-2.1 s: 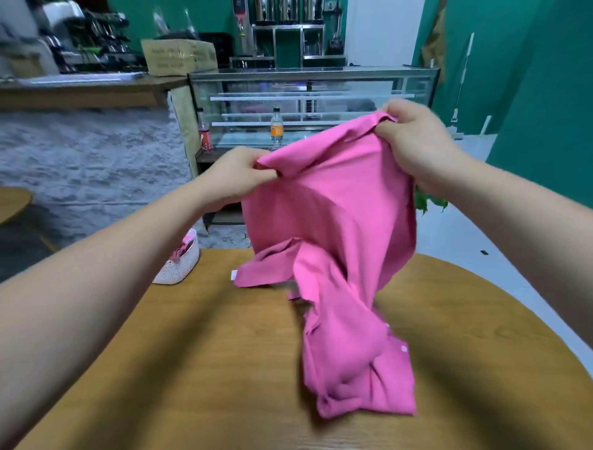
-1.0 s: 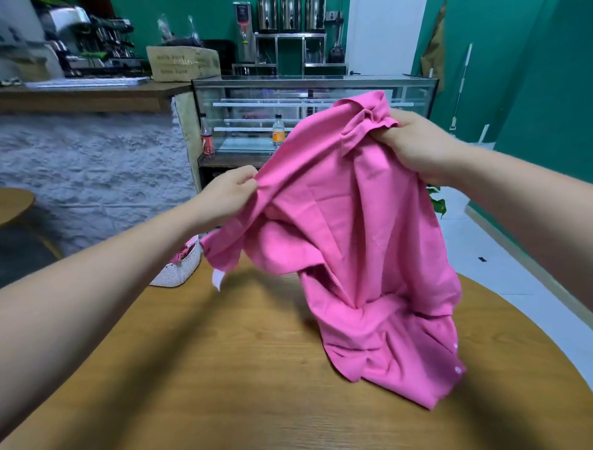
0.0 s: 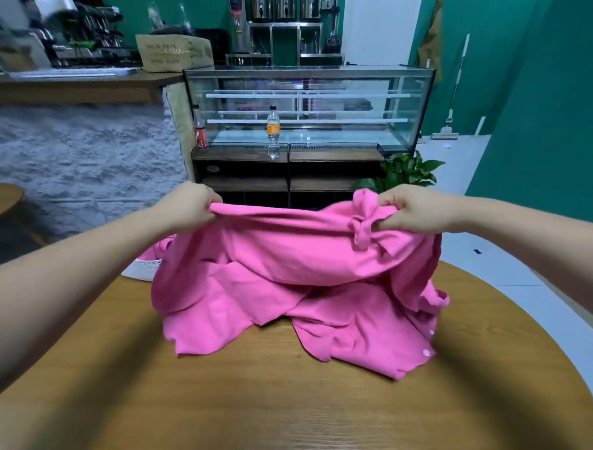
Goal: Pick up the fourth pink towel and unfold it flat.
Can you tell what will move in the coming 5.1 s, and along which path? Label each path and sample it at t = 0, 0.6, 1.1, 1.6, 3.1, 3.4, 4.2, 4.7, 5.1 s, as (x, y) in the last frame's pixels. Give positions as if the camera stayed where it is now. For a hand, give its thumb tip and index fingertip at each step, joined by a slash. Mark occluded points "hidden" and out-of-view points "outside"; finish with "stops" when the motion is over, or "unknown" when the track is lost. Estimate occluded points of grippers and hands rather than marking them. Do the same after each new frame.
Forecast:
pink towel: (301, 278) (301, 290) (304, 276) (317, 144) (322, 283) (327, 287) (341, 292) (338, 298) (311, 297)
left hand: (213, 218)/(211, 218) (222, 257)/(220, 232) (241, 211)/(231, 205) (201, 89)/(212, 82) (276, 335)/(288, 323) (264, 348)/(277, 330) (347, 395)/(343, 377) (246, 299)/(238, 288) (272, 341)/(259, 324)
right hand: (372, 229)/(380, 230) (388, 246)/(383, 256) (405, 249)/(402, 249) (438, 100)/(439, 95) (422, 336)/(405, 303) (388, 344)/(381, 334) (313, 327)/(317, 312) (330, 336)/(329, 311) (354, 290)/(360, 291)

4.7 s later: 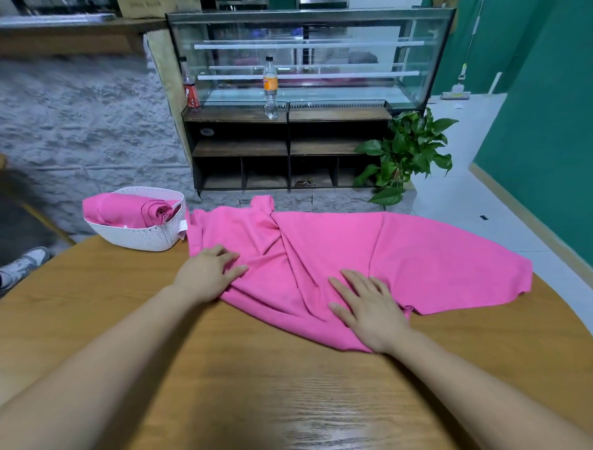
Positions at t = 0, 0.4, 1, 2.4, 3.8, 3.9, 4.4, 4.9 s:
pink towel: (343, 264) (314, 264) (320, 272) (364, 300) (362, 290) (359, 286) (349, 308) (354, 332)
left hand: (245, 266)/(237, 256) (273, 309)/(259, 292) (290, 326)/(282, 331) (315, 354)/(301, 339) (211, 322)/(208, 299) (211, 329)/(205, 307) (196, 390)/(187, 369) (219, 354)/(215, 349)
right hand: (334, 303)/(333, 278) (360, 256)/(365, 257) (279, 294)/(276, 279) (255, 282)/(267, 260) (331, 333)/(328, 297) (337, 327)/(334, 293) (337, 359)/(329, 314) (356, 421)/(337, 364)

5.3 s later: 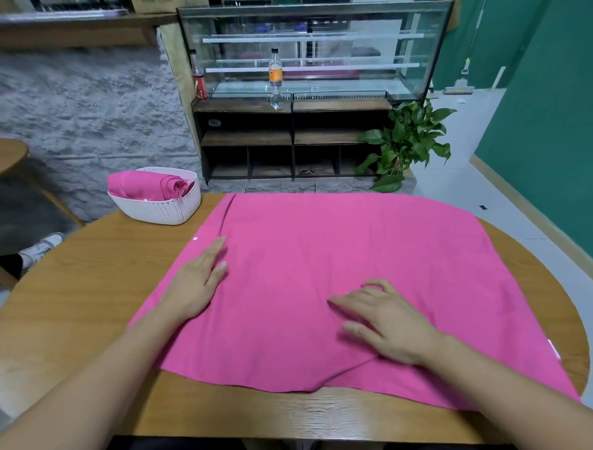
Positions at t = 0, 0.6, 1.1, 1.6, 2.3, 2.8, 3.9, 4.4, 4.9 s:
pink towel: (347, 283) (335, 296) (318, 288) (322, 289) (336, 298) (329, 295) (340, 307) (338, 307) (339, 311)
left hand: (224, 264)/(222, 239) (218, 240)/(213, 233) (238, 210)/(227, 196) (239, 203)/(225, 193) (281, 218)/(267, 208) (287, 248)/(278, 246) (282, 306)/(285, 299) (318, 432)/(317, 359) (297, 425)/(324, 392)
right hand: (343, 321)/(333, 296) (304, 258)/(306, 237) (304, 254)/(306, 234) (305, 254)/(306, 234) (305, 257)/(306, 239) (374, 266)/(372, 255) (402, 339)/(397, 309) (370, 380)/(364, 343) (359, 449)/(348, 370)

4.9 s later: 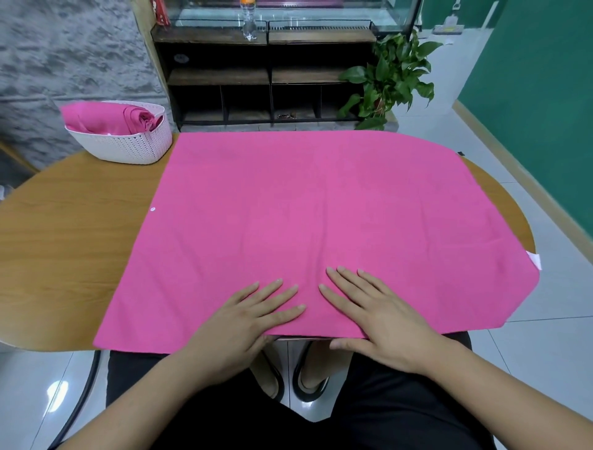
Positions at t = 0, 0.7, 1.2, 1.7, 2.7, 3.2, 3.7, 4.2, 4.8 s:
pink towel: (315, 232) (319, 218) (319, 206) (317, 200) (320, 217) (319, 226) (312, 251) (311, 234) (312, 264)
left hand: (278, 330)/(302, 302) (226, 263)/(220, 272) (233, 215)/(229, 213) (236, 215)/(234, 196) (224, 210)/(225, 195) (225, 235)/(225, 215) (214, 263)/(220, 239) (223, 223)/(226, 205) (212, 277)/(218, 250)
right hand: (333, 341)/(324, 282) (388, 272)/(384, 270) (365, 212)/(363, 203) (360, 217)/(356, 194) (362, 219)/(360, 194) (366, 242)/(361, 214) (379, 275)/(371, 237) (362, 226)/(357, 202) (379, 283)/(371, 250)

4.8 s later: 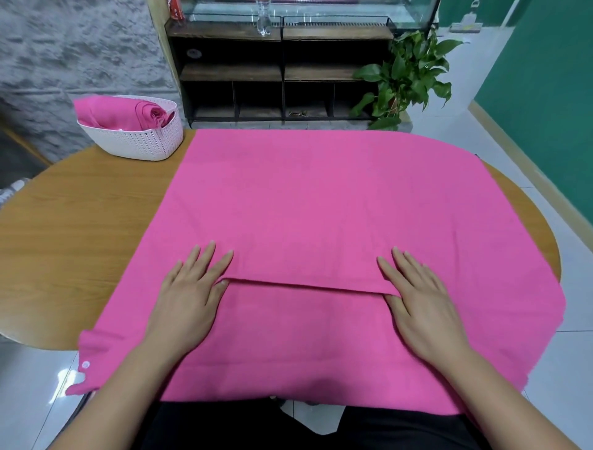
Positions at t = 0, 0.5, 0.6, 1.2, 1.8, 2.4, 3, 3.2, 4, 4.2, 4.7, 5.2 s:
pink towel: (324, 269) (327, 245) (326, 247) (323, 270) (324, 255) (324, 269) (329, 266) (337, 254) (330, 284) (336, 279) (312, 250) (311, 229)
left hand: (221, 279)/(228, 251) (229, 213)/(233, 194) (231, 216)/(235, 197) (222, 259)/(226, 234) (223, 213)/(227, 197) (222, 246)/(228, 221) (214, 242)/(224, 219) (225, 214)/(233, 194) (206, 281)/(218, 251) (200, 261)/(205, 255) (172, 162)/(179, 159) (209, 131)/(207, 134)
right hand: (394, 292)/(385, 257) (380, 218)/(376, 192) (372, 222)/(368, 199) (384, 268)/(379, 236) (381, 221)/(376, 193) (381, 249)/(376, 221) (389, 246)/(382, 213) (379, 215)/(375, 192) (378, 273)/(370, 240) (386, 261)/(377, 247) (401, 146)/(394, 155) (383, 135)/(382, 144)

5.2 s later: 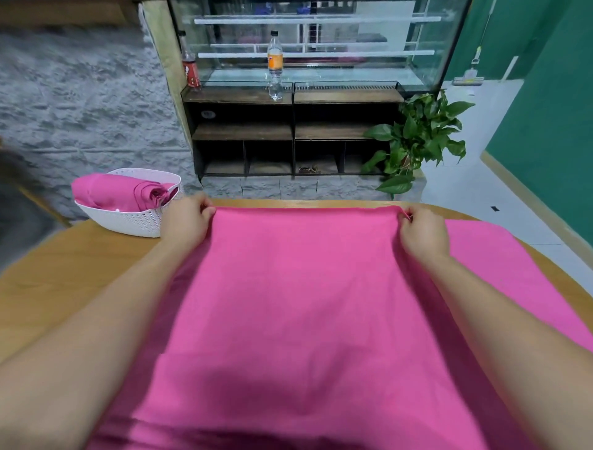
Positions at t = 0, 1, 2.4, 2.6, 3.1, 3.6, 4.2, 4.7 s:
pink towel: (324, 325) (326, 305) (354, 310) (352, 311) (357, 310) (366, 310) (369, 305) (372, 300)
left hand: (212, 210)/(210, 213) (220, 208)/(221, 206) (364, 230)/(369, 224) (356, 229)/(357, 222) (354, 228)/(356, 221) (353, 229)/(355, 222) (354, 228)/(356, 220) (363, 219)/(359, 218)
right hand: (405, 215)/(404, 225) (408, 231)/(406, 227) (404, 233)/(405, 228) (399, 239)/(402, 226) (468, 260)/(470, 251) (508, 270)/(510, 275) (508, 228)/(520, 241) (510, 225)/(520, 237)

